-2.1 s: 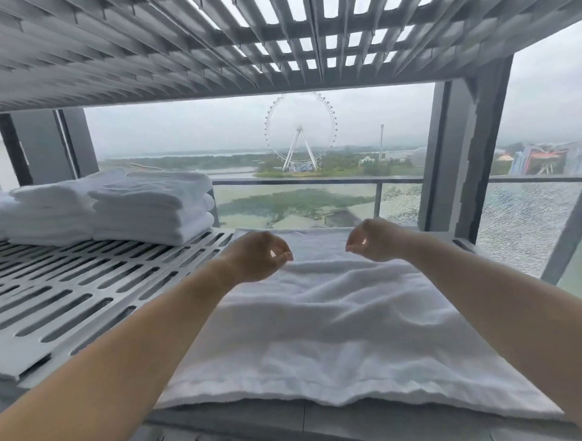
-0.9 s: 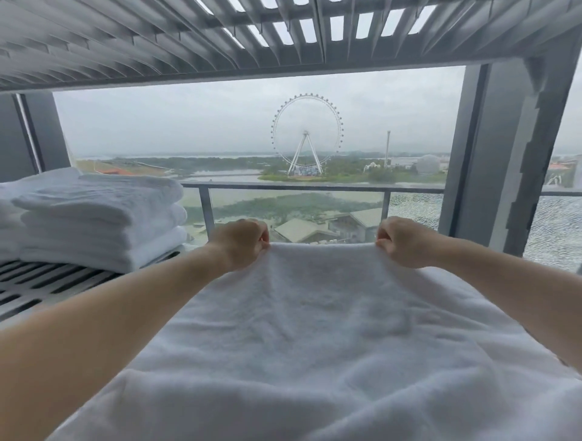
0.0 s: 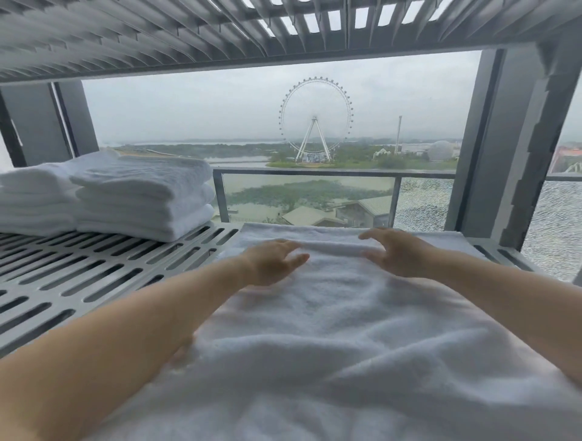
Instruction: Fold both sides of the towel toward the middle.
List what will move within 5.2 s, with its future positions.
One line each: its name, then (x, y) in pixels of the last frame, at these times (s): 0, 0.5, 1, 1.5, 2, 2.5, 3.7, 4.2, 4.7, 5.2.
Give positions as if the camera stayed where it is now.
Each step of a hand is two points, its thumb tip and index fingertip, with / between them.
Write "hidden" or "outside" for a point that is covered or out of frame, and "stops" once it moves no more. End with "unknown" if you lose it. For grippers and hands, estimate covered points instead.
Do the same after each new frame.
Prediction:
white towel: (346, 314) (346, 314) (346, 314) (343, 319) (340, 316) (346, 316) (342, 319) (337, 310) (335, 304) (330, 286)
left hand: (307, 254)/(304, 241) (253, 300)/(263, 276) (271, 406)/(289, 400) (272, 402)/(307, 379) (278, 419)/(324, 381) (280, 406)/(307, 345) (298, 320)/(308, 288) (297, 321)/(306, 285) (301, 275)/(301, 253) (306, 263)/(306, 248)
right hand: (362, 250)/(358, 236) (276, 286)/(276, 285) (274, 309)/(273, 307) (304, 287)/(310, 284) (307, 272)/(315, 279) (314, 266)/(320, 271) (318, 243)/(322, 248) (312, 229)/(315, 229) (309, 223)/(314, 225) (307, 217)/(309, 220)

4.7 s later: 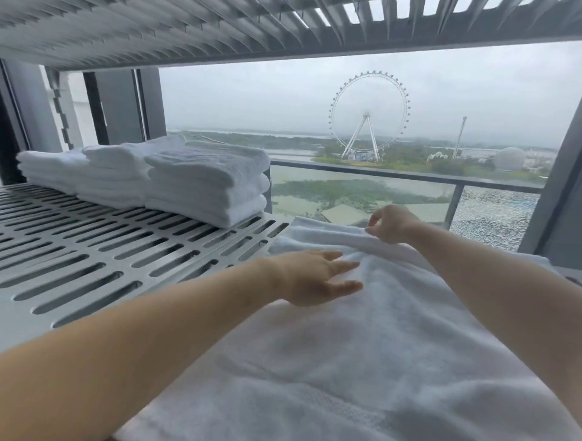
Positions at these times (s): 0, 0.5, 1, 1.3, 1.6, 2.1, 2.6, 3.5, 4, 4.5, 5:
white towel: (387, 318) (385, 297) (376, 300) (377, 308) (377, 308) (373, 320) (377, 319) (396, 326) (401, 319) (420, 327) (420, 327)
left hand: (360, 284)/(359, 258) (361, 270)/(361, 253) (352, 265)/(354, 245) (324, 262)/(327, 248) (282, 285)/(295, 276) (203, 327)/(225, 313) (213, 315)/(220, 312) (189, 337)/(218, 332) (177, 346)/(184, 347) (196, 335)/(203, 354) (352, 354)/(365, 351)
right hand: (365, 227)/(371, 230) (362, 219)/(364, 223) (346, 234)/(341, 231) (349, 239)/(343, 234) (314, 268)/(308, 256) (263, 333)/(264, 312) (257, 357)/(255, 321) outside/(176, 391) (194, 409)/(189, 418) (257, 366)/(251, 348) (397, 377)/(393, 350)

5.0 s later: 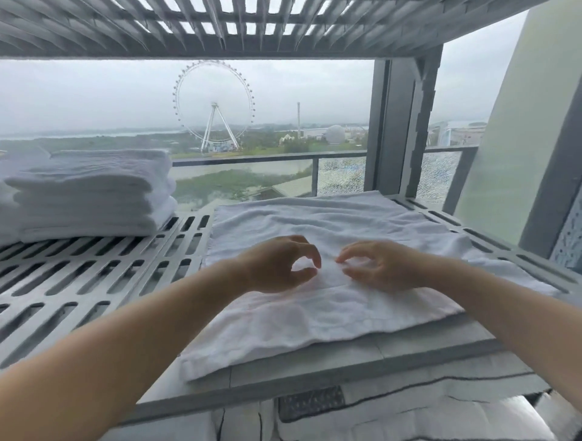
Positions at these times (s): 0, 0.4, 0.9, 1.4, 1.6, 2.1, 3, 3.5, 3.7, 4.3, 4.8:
white towel: (332, 255) (332, 255) (323, 255) (322, 253) (320, 251) (322, 250) (325, 245) (333, 252) stops
left hand: (317, 269)/(321, 266) (348, 234)/(344, 233) (357, 213)/(349, 215) (360, 216)/(356, 208) (360, 216)/(357, 208) (363, 221)/(360, 209) (347, 212)/(343, 202) (363, 219)/(354, 211) (365, 217)/(352, 211) (390, 266)/(386, 248) (467, 292)/(451, 287)
right hand: (342, 271)/(333, 261) (365, 230)/(359, 224) (359, 191)/(356, 193) (346, 197)/(351, 198) (340, 196)/(344, 196) (348, 184)/(349, 186) (350, 203)/(343, 198) (353, 212)/(344, 205) (365, 205)/(358, 201) (434, 250)/(422, 242) (500, 295)/(486, 285)

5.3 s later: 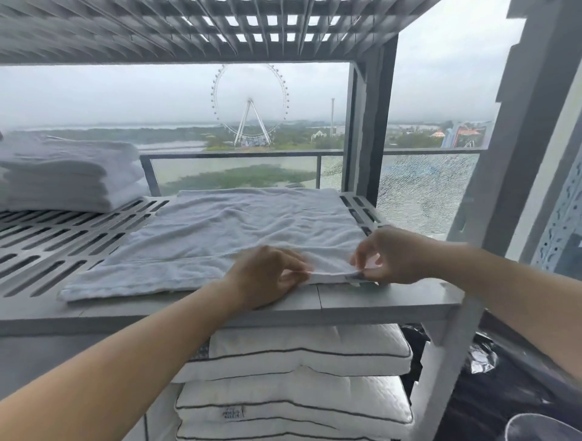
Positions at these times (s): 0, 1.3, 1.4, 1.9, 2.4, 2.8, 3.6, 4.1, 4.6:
white towel: (250, 232) (253, 237) (255, 236) (255, 244) (259, 251) (258, 245) (259, 244) (258, 246) (257, 251)
left hand: (306, 271)/(311, 269) (302, 273)/(314, 255) (301, 263)/(313, 253) (267, 247)/(263, 227) (232, 233)/(231, 218) (235, 234)/(235, 217) (226, 207)/(225, 197) stops
right hand: (354, 275)/(362, 273) (281, 234)/(276, 223) (282, 226)/(277, 220) (256, 222)/(254, 213) (248, 207)/(252, 198) (228, 204)/(225, 199) (235, 206)/(232, 201) (235, 206)/(231, 199) (229, 215)/(227, 204)

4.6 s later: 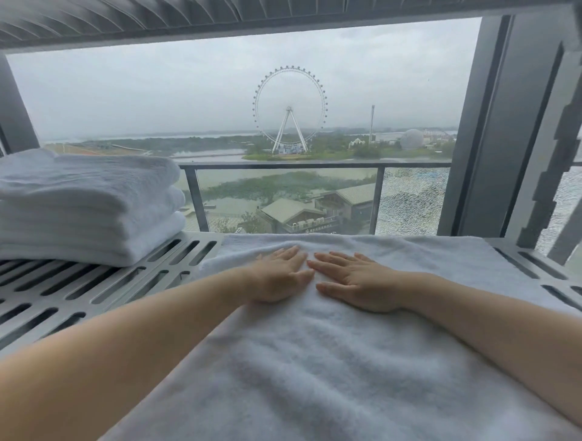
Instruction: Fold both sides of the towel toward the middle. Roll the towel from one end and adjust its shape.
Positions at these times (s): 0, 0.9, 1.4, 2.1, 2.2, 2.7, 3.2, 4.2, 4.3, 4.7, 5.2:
white towel: (346, 327) (342, 307) (355, 307) (360, 309) (357, 308) (376, 339) (376, 339) (376, 339) (376, 339) (397, 356) (386, 359)
left hand: (312, 269)/(305, 247) (311, 254)/(309, 237) (367, 261)/(353, 238) (366, 260)/(355, 238) (366, 261)/(354, 238) (376, 258)/(367, 229) (417, 334)/(388, 297) outside outside unknown
right hand: (316, 285)/(307, 258) (358, 258)/(343, 247) (390, 247)/(376, 237) (401, 254)/(392, 240) (406, 251)/(396, 237) (424, 258)/(416, 241) (426, 357)/(421, 316) outside unknown

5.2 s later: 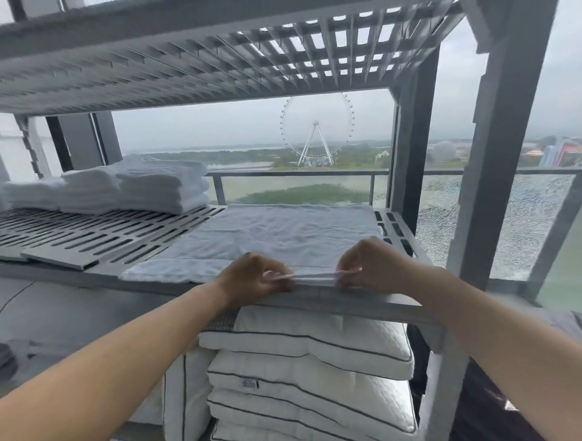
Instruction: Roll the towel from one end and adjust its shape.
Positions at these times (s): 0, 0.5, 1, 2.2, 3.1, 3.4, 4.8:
white towel: (282, 239) (296, 233) (294, 239) (309, 238) (299, 240) (298, 241) (291, 231)
left hand: (291, 286)/(294, 276) (213, 239)/(224, 226) (243, 219)/(249, 218) (262, 203)/(256, 204) (249, 218)/(235, 223) (247, 220)/(235, 224) (262, 243)/(276, 233)
right hand: (336, 287)/(340, 283) (336, 224)/(339, 221) (324, 224)/(320, 219) (320, 209)/(331, 213) (324, 216)/(336, 223) (319, 219)/(335, 224) (320, 246)/(313, 227)

